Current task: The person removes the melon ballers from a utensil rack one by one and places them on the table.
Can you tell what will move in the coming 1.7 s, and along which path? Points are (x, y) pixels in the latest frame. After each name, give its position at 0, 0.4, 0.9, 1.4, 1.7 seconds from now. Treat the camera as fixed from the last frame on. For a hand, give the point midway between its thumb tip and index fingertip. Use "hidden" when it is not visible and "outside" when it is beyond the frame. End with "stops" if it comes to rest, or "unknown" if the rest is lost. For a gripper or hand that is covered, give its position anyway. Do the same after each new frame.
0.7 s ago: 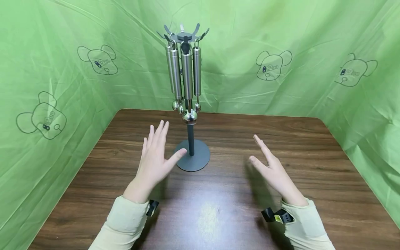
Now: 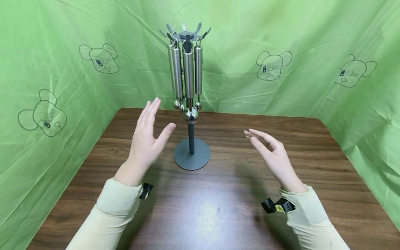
left hand: (164, 111) (161, 91) (161, 64) (159, 42) (161, 31)
right hand: (250, 134) (248, 127) (244, 115) (240, 105) (238, 97)

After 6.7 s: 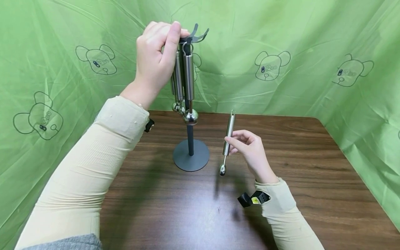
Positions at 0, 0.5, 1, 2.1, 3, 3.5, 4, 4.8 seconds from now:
small steel melon baller: (228, 142) (225, 151) (222, 158) (219, 167) (219, 170) stops
left hand: (182, 28) (182, 28) (182, 28) (182, 29) (182, 29) (182, 29) (182, 30) (186, 36)
right hand: (228, 138) (224, 147) (221, 153) (218, 163) (217, 165) (217, 166) (217, 164) (220, 161)

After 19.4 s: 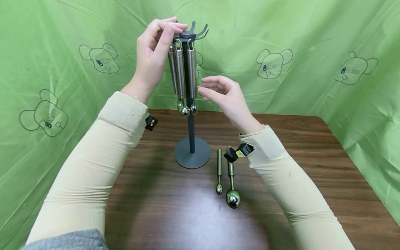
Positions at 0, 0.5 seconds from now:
right hand: (199, 84) (190, 84)

